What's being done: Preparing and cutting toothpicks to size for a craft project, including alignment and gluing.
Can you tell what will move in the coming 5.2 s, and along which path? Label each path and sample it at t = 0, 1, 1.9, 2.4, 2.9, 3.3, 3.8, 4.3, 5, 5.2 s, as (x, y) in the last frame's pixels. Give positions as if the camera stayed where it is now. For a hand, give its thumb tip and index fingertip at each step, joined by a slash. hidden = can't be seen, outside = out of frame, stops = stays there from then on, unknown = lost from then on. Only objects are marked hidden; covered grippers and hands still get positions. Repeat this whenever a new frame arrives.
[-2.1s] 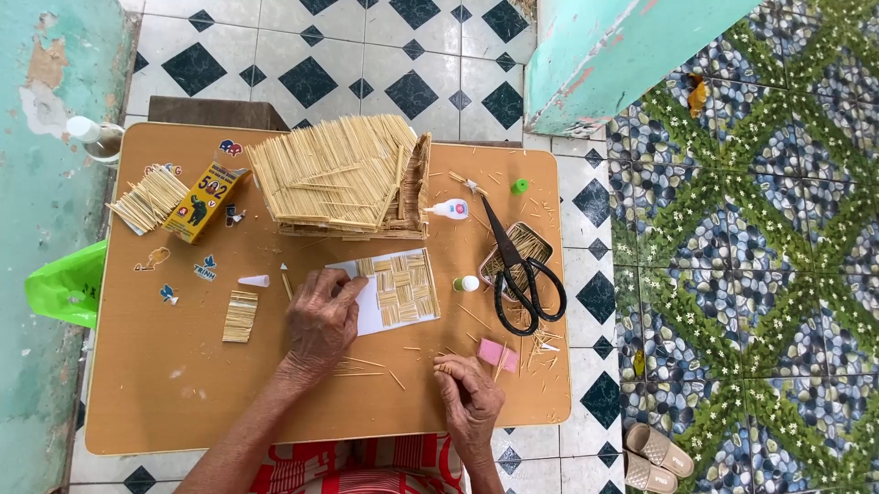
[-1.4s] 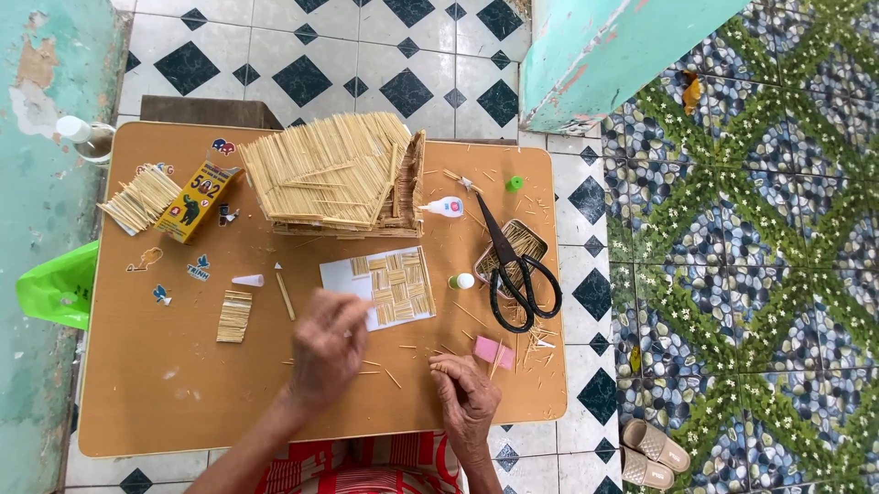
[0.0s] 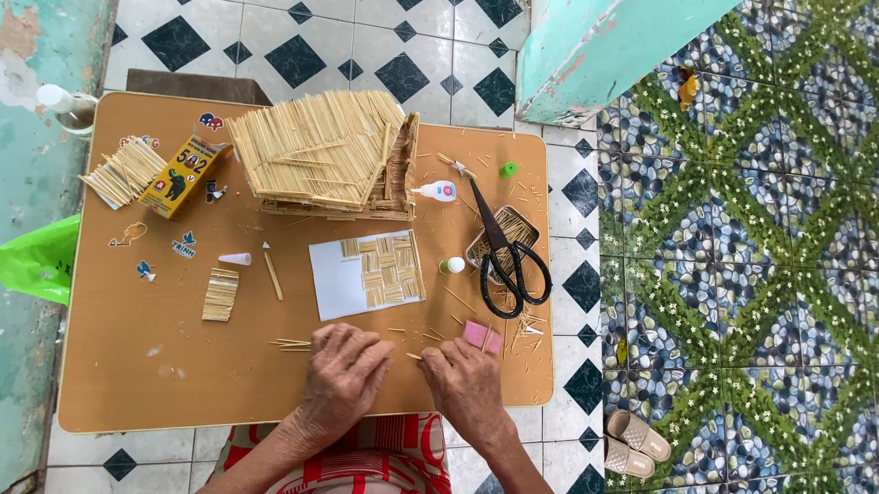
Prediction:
small bundle of short toothpick pieces: hidden hidden (410, 365) (407, 368) (409, 373) (411, 373) hidden hidden (411, 366) (381, 351)
left hand: (392, 355)/(391, 344) (404, 371)/(413, 361) (403, 363)/(413, 367) (419, 379)/(416, 357) (415, 380)/(404, 363) (417, 379)/(422, 372) (411, 380)/(414, 371) (411, 381)/(414, 369) (411, 372)/(415, 368) (381, 355)/(389, 353)
right hand: (415, 357)/(427, 357) (400, 369)/(405, 367) (427, 375)/(427, 367) (410, 377)/(413, 353) (411, 378)/(407, 371) (413, 374)/(415, 369) (408, 378)/(409, 368) (409, 375)/(412, 364) (424, 360)/(423, 347) (466, 334)/(467, 324)

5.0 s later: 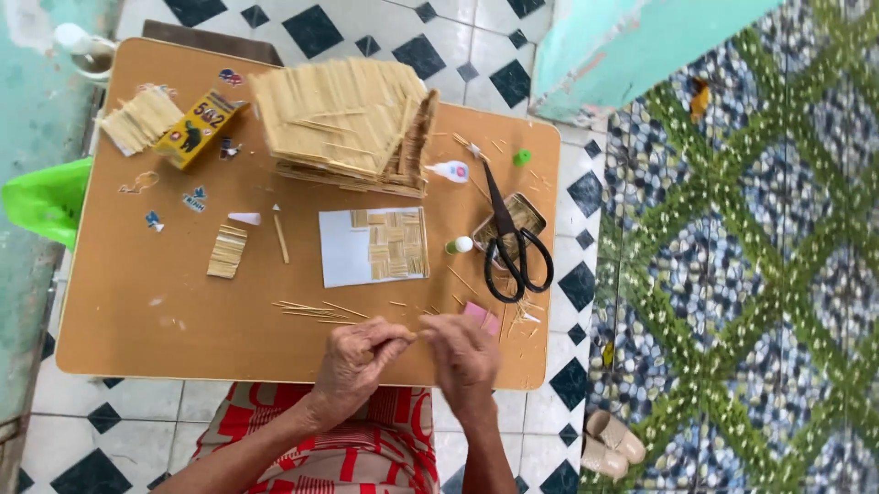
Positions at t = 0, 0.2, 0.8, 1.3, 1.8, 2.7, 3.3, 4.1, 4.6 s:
small bundle of short toothpick pieces: (411, 335) (383, 317) (362, 290) (371, 282) (365, 278) (348, 281) (349, 283) (391, 312) (395, 308)
short toothpick piece: (398, 303) (398, 303) (398, 303) (398, 303) (398, 303) (398, 303) (407, 311) (421, 323) (402, 311)
left hand: (410, 341)/(414, 337) (383, 321)/(391, 320) (366, 300)/(377, 299) (377, 292)/(389, 295) (368, 290)/(381, 290) (352, 295)/(364, 292) (353, 296)/(366, 292) (395, 323)/(406, 324) (398, 321)/(410, 321)
right hand: (425, 330)/(425, 316) (467, 308)/(469, 298) (485, 296)/(488, 282) (516, 256)/(528, 241) (470, 287)/(472, 281) (458, 287)/(464, 284) (393, 294)/(402, 302) (430, 323)/(422, 317) (410, 327)/(405, 318)

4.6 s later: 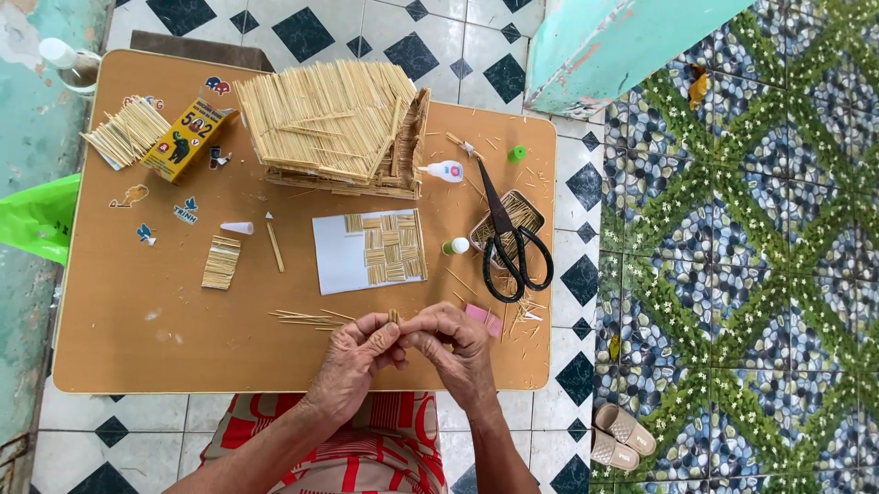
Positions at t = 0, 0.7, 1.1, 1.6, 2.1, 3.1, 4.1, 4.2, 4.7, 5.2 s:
left hand: (397, 329)/(409, 329) (400, 330)/(411, 328) (397, 327)/(409, 325) (395, 327)/(407, 325) (391, 324)/(404, 319) (390, 319)/(402, 315) (389, 314)/(399, 310) (390, 314)/(400, 310) (393, 307)/(399, 310) (401, 308)/(408, 315)
right hand: (407, 336)/(402, 327) (402, 326)/(402, 315) (412, 315)/(407, 318) (402, 315)/(406, 318) (399, 312)/(400, 314) (393, 311)/(397, 311) (392, 303)/(394, 305) (392, 303)/(395, 307) (398, 296)/(390, 288) (386, 307)/(384, 303)

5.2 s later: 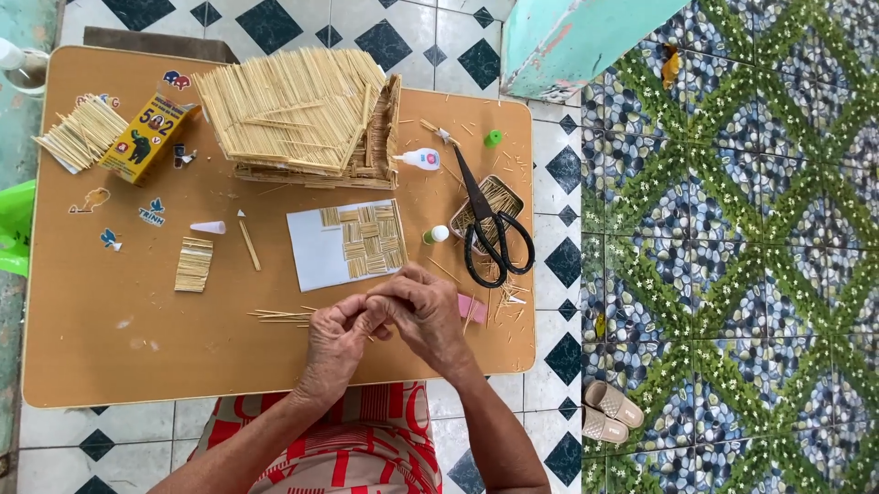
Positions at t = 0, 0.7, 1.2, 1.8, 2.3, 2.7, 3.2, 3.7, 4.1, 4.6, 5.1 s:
large black scissors: (485, 215) (485, 215) (485, 215) (485, 215) (483, 214) (482, 211) (583, 243) (487, 297) (461, 284) (455, 283) (450, 283)
small bundle of short toothpick pieces: (368, 301) (364, 284) (357, 289) (347, 291) (380, 269) (405, 257) (418, 258) (424, 263) (418, 262) stops
left hand: (384, 300)/(392, 306) (369, 291)/(375, 286) (366, 298)/(371, 294) (356, 294)/(365, 295) (385, 273)/(390, 275) (405, 262)/(411, 263) (419, 262)/(421, 271) (424, 267)/(425, 272) (421, 265)/(419, 272) (415, 264)/(416, 271) (413, 265)/(412, 275)
right hand: (368, 299)/(366, 295) (372, 304)/(393, 286) (373, 303)/(384, 295) (410, 299)/(414, 292) (493, 250)/(519, 224) (494, 265)/(504, 221) (529, 309)/(563, 242) (501, 387)/(477, 270) (463, 375)/(449, 260) (459, 367)/(445, 260) (444, 346)/(439, 263)

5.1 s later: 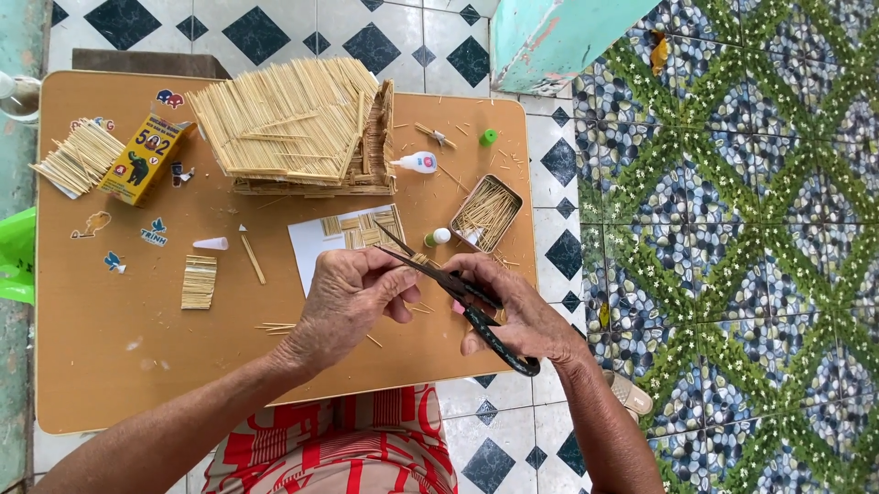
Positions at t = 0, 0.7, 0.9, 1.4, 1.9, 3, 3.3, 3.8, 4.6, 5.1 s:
large black scissors: (456, 288) (450, 288) (452, 290) (456, 295) (462, 298) (512, 307) stops
small bundle of short toothpick pieces: (418, 263) (413, 263) (415, 263) (418, 271) (423, 275) (483, 272) (486, 269) (485, 262) (485, 270) (485, 278)
left hand: (418, 273)/(418, 282) (414, 273)/(414, 283) (417, 273)/(419, 283) (421, 277)/(423, 286) (426, 285)/(428, 293) (482, 283)/(483, 289) (485, 281)/(486, 288) (482, 273)/(482, 277) (487, 279)/(485, 285) (489, 286)/(488, 292)
right hand: (453, 351)/(443, 267) (439, 337)/(438, 276) (440, 335)/(438, 278) (451, 331)/(441, 279) (470, 330)/(453, 284) (509, 331)/(495, 303) (514, 332)/(504, 310) (497, 327)/(497, 302) (507, 325)/(502, 301) (497, 329)/(497, 305)

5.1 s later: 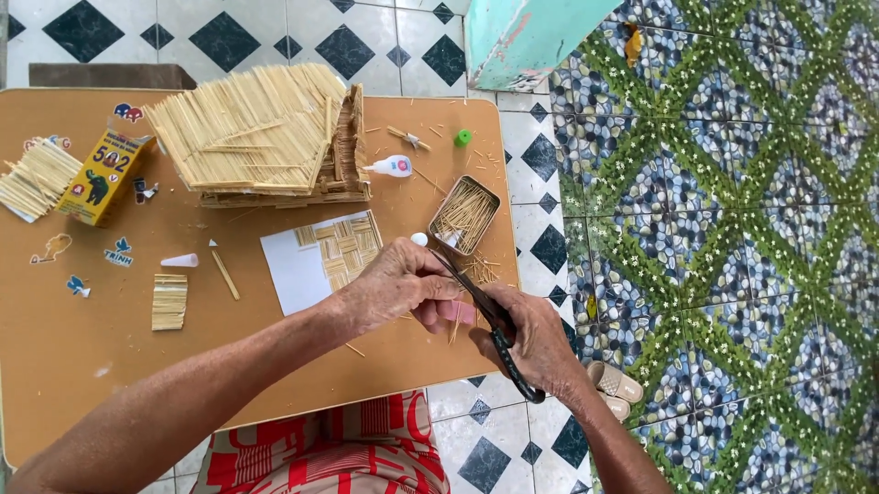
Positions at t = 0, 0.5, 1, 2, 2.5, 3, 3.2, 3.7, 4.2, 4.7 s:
large black scissors: (486, 306) (494, 304) (483, 221) (464, 209) stops
small bundle of short toothpick pieces: (461, 284) (459, 276) (378, 262) (367, 301) (362, 348) (356, 344) (353, 343) (347, 339) (251, 313) (245, 311)
left hand: (465, 292)/(465, 298) (461, 281)/(465, 287) (380, 267)/(386, 277) (368, 307)/(374, 312) (366, 353)/(377, 347) (357, 344)/(364, 334) (355, 342)/(359, 330) (344, 336)/(346, 330) (244, 312)/(242, 314) (239, 308)/(232, 313)
right hand: (477, 334)/(475, 310) (488, 317)/(486, 313) (492, 254)/(506, 210) (413, 295)/(400, 280) (364, 344)/(353, 336) (355, 337)/(357, 335) (363, 331)/(357, 334) (356, 329)/(351, 332) (347, 322)/(341, 312) (343, 343)/(332, 334)

